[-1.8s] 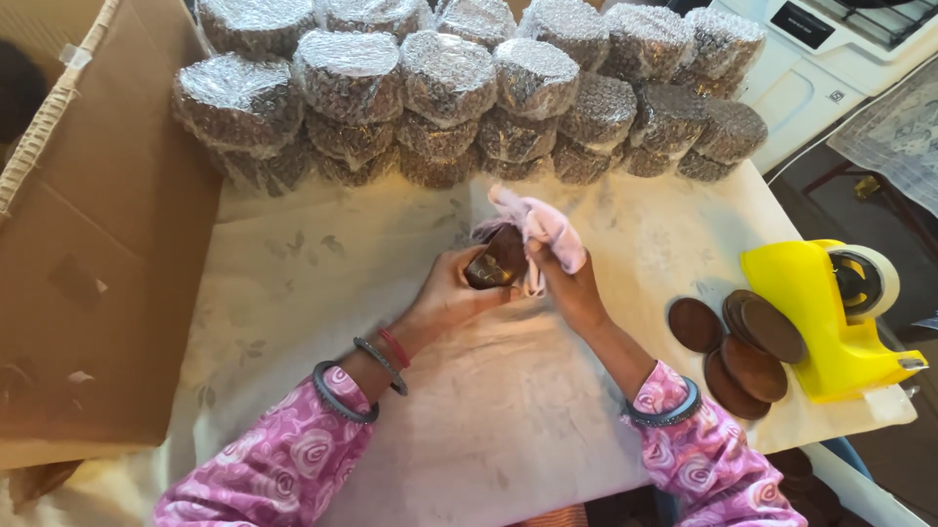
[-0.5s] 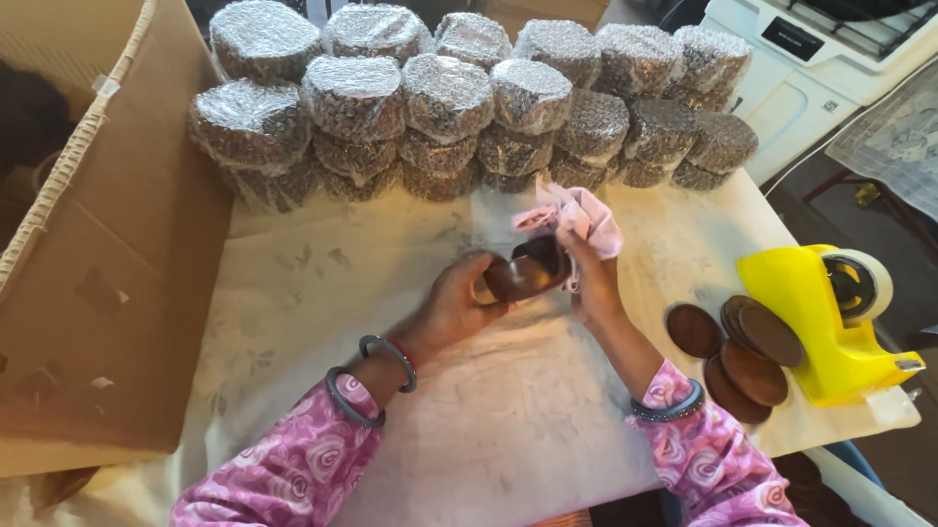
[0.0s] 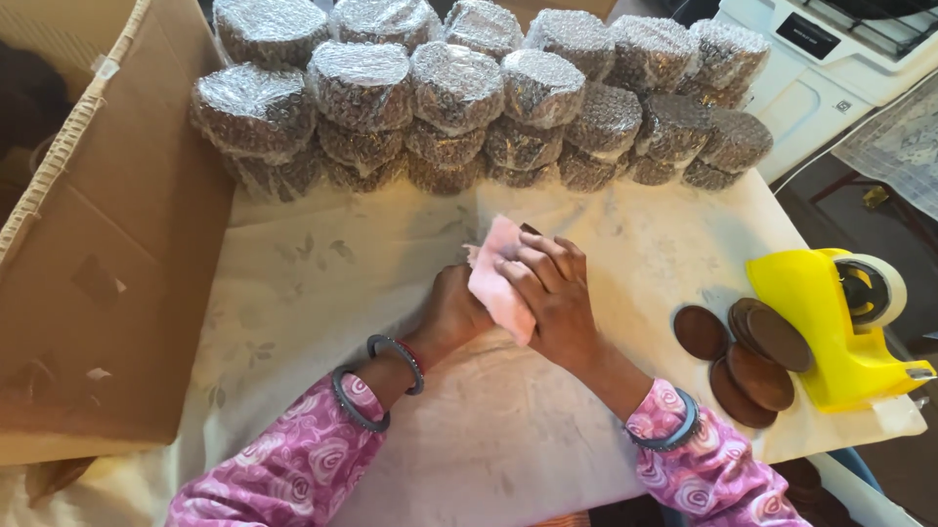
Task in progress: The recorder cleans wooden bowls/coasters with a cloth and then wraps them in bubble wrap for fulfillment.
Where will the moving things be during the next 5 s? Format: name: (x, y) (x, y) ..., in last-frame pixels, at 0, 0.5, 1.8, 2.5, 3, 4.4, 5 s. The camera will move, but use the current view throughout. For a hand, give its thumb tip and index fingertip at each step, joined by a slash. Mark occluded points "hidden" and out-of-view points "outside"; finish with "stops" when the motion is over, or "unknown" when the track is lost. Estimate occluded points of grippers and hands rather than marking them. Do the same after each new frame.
dark wooden coaster holder: (506, 266) (515, 280) (516, 283) (489, 258) hidden (525, 272) (503, 272)
pink cloth: (500, 278) (550, 265) (554, 238) (534, 247) (484, 294) (593, 235) (530, 255)
left hand: (518, 304)/(507, 282) (521, 310)/(516, 280) (515, 322)/(511, 307) (503, 278)/(508, 276) (527, 317)/(522, 269) (528, 310)/(509, 232) (521, 300)/(513, 265)
right hand: (500, 302)/(502, 258) (543, 276)/(547, 247) (539, 250)/(536, 225) (528, 261)/(525, 216) (493, 307)/(484, 268) (585, 234)/(574, 223) (524, 267)/(519, 239)

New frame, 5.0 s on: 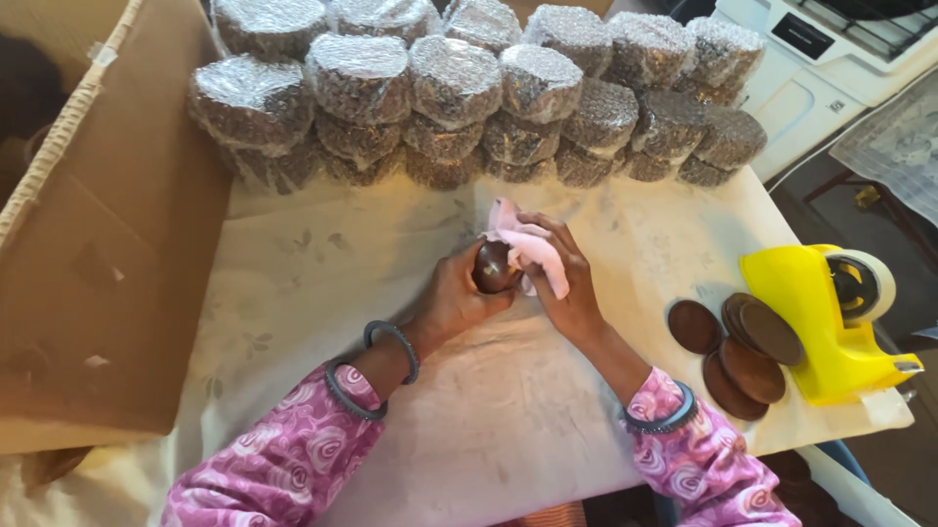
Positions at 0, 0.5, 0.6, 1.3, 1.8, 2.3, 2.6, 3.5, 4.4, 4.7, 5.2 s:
dark wooden coaster holder: (500, 265) (515, 272) (511, 276) (469, 241) (501, 250) (509, 268) (504, 270) (492, 266) (505, 266) (500, 269) (497, 274)
pink cloth: (528, 247) (549, 238) (536, 243) (504, 251) (560, 245) (536, 243) (534, 255) (502, 284) (512, 299) (493, 308) (497, 279)
left hand: (518, 293)/(510, 258) (515, 307)/(514, 260) (516, 306)/(515, 262) (477, 237)/(479, 215) (478, 238)/(487, 220) (506, 262)/(473, 210) (494, 250)/(486, 220) (478, 234)/(499, 221) (496, 254)/(482, 214) (478, 241)/(488, 212) (485, 244)/(513, 237)
right hand: (521, 260)/(516, 232) (547, 243)/(533, 226) (542, 254)/(529, 232) (493, 280)/(508, 230) (553, 227)/(533, 216) (535, 262)/(528, 222) (526, 280)/(522, 228) (509, 284)/(496, 259) (504, 279)/(512, 254) (491, 295)/(497, 266) (499, 292)/(497, 266)

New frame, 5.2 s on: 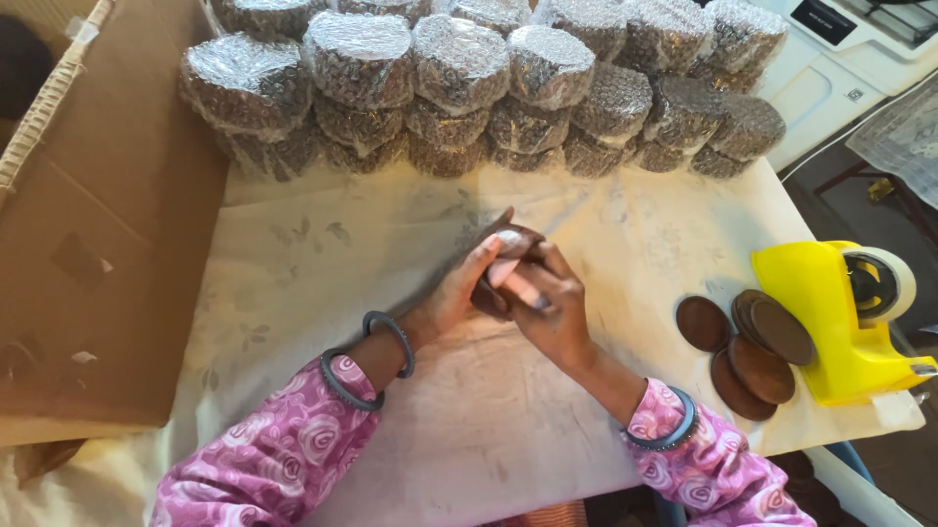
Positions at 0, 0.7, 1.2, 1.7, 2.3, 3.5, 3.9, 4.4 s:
pink cloth: (504, 272) (498, 284) (494, 292) (494, 268) (513, 242) (506, 259) (512, 243) (515, 240)
left hand: (493, 237)/(521, 229) (487, 228)/(515, 223) (495, 236)/(516, 224) (487, 230)/(511, 211) (486, 231)/(503, 208) (487, 233)/(496, 203) (501, 246)/(497, 204) (484, 227)/(516, 231)
right hand: (505, 286)/(504, 259) (512, 294)/(497, 267) (503, 289)/(497, 258) (513, 296)/(491, 266) (515, 296)/(499, 264) (520, 291)/(502, 258) (523, 285)/(506, 245) (521, 303)/(509, 296)

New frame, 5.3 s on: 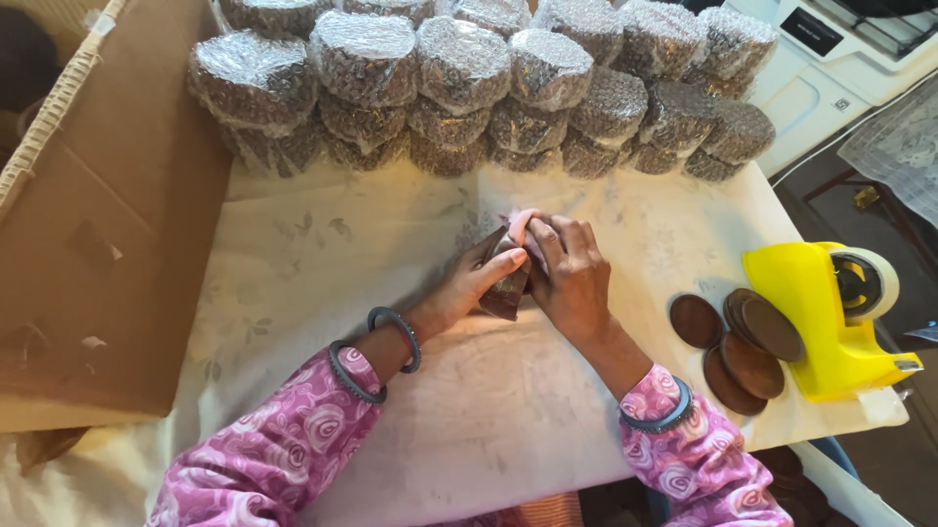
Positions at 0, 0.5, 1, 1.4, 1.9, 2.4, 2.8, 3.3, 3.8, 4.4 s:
dark wooden coaster holder: (507, 274) (500, 262) (519, 275) (514, 273) (511, 274) (489, 244) (497, 250) stops
pink cloth: (522, 231) (542, 263) (546, 235) (540, 233) (545, 234) (533, 249) (506, 286) (509, 289) (542, 244) (512, 289)
left hand: (516, 253)/(528, 240) (498, 236)/(521, 228) (527, 273)/(516, 215) (526, 263)/(538, 255) (515, 256)/(530, 244) (489, 227)/(507, 218) (505, 237)/(517, 219) (512, 246)/(519, 222) (494, 235)/(512, 223) (502, 244)/(514, 217)
right hand: (527, 249)/(530, 218) (529, 261)/(533, 248) (530, 250)/(540, 233) (544, 251)/(552, 231) (543, 251)/(554, 232) (537, 257)/(543, 232) (518, 292)/(501, 271) (521, 289)/(510, 274) (524, 258)/(539, 237) (506, 280)/(503, 243)

